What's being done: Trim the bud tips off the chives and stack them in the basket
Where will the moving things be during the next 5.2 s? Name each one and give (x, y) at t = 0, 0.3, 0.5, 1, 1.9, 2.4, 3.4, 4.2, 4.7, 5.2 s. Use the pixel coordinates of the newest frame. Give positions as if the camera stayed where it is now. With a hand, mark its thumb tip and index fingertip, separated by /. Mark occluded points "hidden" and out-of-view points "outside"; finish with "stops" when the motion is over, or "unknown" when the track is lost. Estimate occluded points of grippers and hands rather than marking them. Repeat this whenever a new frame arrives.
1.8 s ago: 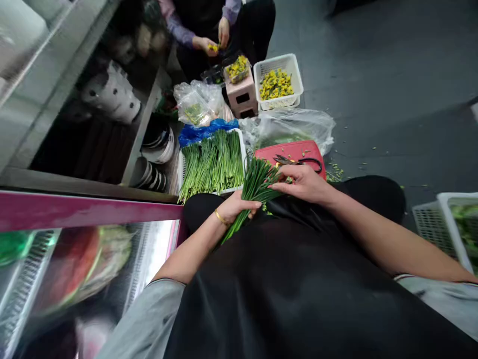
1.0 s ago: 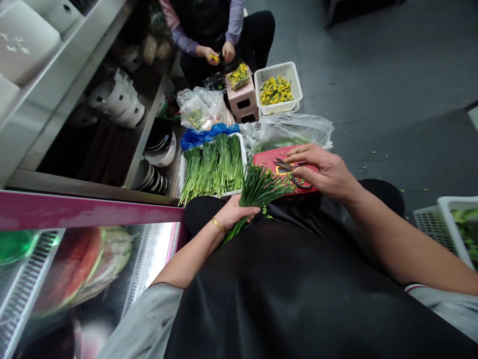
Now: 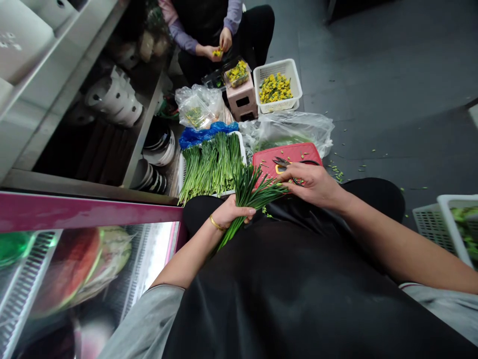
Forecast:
bunch of green chives: (246, 201) (247, 202) (248, 202) (252, 203) (245, 202) (250, 204) (256, 205) stops
left hand: (258, 212)/(261, 194) (260, 214)/(256, 211) (260, 214)/(257, 210) (264, 217)/(254, 215) (257, 216)/(250, 213) (261, 219)/(254, 215) (266, 221)/(259, 216) stops
right hand: (281, 183)/(278, 186) (284, 178)/(283, 183) (279, 168)/(280, 173) (272, 179)/(277, 184) (285, 193)/(280, 194) (283, 186)/(279, 188) (273, 179)/(267, 177) (303, 149)/(298, 163) (279, 185)/(280, 187) (268, 170)/(272, 174)

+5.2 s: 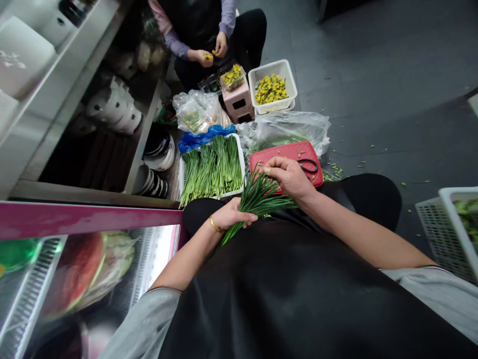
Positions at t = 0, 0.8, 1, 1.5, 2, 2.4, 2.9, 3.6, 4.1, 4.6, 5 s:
bunch of green chives: (251, 203) (250, 208) (249, 208) (202, 195) (243, 131) (251, 154) (249, 166) (252, 169) (249, 171) (251, 175) (256, 177)
left hand: (260, 219)/(252, 217) (259, 225)/(252, 221) (258, 223)/(251, 219) (212, 197)/(214, 197) (261, 112)/(248, 120) (277, 166)/(266, 167) (276, 179)/(264, 179) (276, 181)/(267, 180) (263, 177)/(258, 180) (264, 176)/(271, 170) (256, 174)/(266, 163)
right hand: (261, 171)/(265, 174) (274, 172)/(276, 177) (291, 160)/(292, 164) (303, 144)/(301, 146) (257, 163)/(256, 117) (347, 84)/(323, 64) (313, 118)/(310, 130) (314, 138)/(307, 148) (407, 84)/(375, 124) (304, 137)/(298, 143) (308, 151)/(304, 154)

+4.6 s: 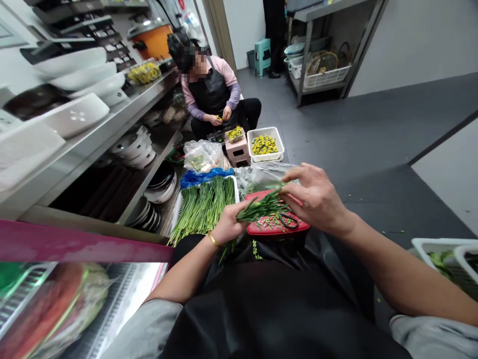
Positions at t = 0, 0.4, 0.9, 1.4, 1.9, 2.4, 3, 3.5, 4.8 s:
bunch of green chives: (245, 215) (249, 217) (250, 212) (243, 209) (245, 212) (240, 216) (242, 223) (220, 187) (235, 197)
left hand: (256, 217)/(261, 212) (250, 215)/(258, 206) (253, 208)/(261, 202) (256, 204)/(260, 201) (256, 207)/(261, 201) (249, 216)/(258, 212) (254, 223)/(263, 216) (232, 180)/(232, 179) (234, 184)/(236, 180)
right hand: (282, 193)/(279, 195) (288, 201)/(285, 202) (310, 215)/(306, 220) (289, 227)/(288, 223) (295, 215)/(292, 214) (305, 263)/(302, 255) (278, 215)/(287, 217) (305, 184)/(298, 182) (230, 208)/(231, 211)

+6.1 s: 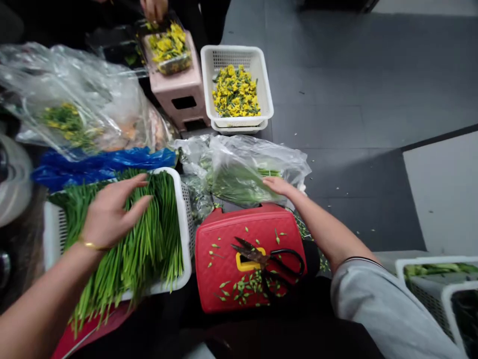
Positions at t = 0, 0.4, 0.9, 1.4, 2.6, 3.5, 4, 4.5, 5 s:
bunch of green chives with buds: (245, 182) (245, 182) (248, 181) (250, 184) (270, 172) hidden (250, 285) hidden outside
black scissors: (267, 262) (267, 262) (267, 262) (267, 262) (267, 262) (267, 262) (267, 262) (269, 263) (369, 343)
large clear plastic bag: (255, 170) (257, 169) (256, 168) (257, 170) (246, 174) (252, 170) stops
left hand: (151, 197)/(151, 174) (229, 188)/(229, 192) (229, 202)/(224, 206) (228, 202)/(224, 206) (225, 205)/(223, 203) outside (250, 353)/(232, 343) outside unknown
right hand: (263, 182)/(260, 183) (262, 179)/(258, 184) (255, 192)/(253, 170) (257, 189)/(256, 176) (273, 163)/(271, 166) outside/(233, 317) (217, 306)/(212, 282) (281, 285)/(284, 260) outside/(362, 354)

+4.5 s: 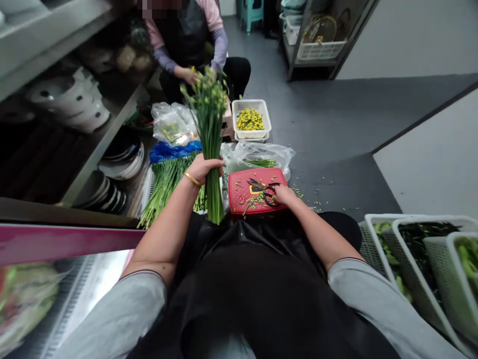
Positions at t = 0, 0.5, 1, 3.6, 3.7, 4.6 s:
bunch of green chives with buds: (211, 145) (245, 188) (271, 222) hidden hidden (224, 166)
black scissors: (266, 189) (307, 195) (343, 203) (277, 192) stops
right hand: (271, 194)/(273, 186) (308, 199)/(305, 203) (345, 211)/(330, 204) unknown

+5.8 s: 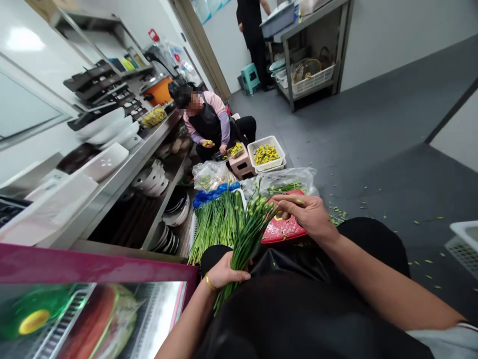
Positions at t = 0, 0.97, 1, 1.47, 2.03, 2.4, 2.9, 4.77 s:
bunch of green chives with buds: (243, 247) (232, 242) (234, 241) (236, 245) (214, 236) (223, 238) (220, 242) (212, 244)
few loose chive stalks: hidden hidden hidden (281, 187) (329, 176) (280, 216) (280, 216) hidden
left hand: (251, 277)/(249, 266) (242, 261)/(236, 253) (242, 261)/(237, 253) (241, 269)/(236, 259) (227, 258)/(226, 247) (233, 267)/(229, 257) (231, 269)/(227, 260) (223, 263)/(223, 256)

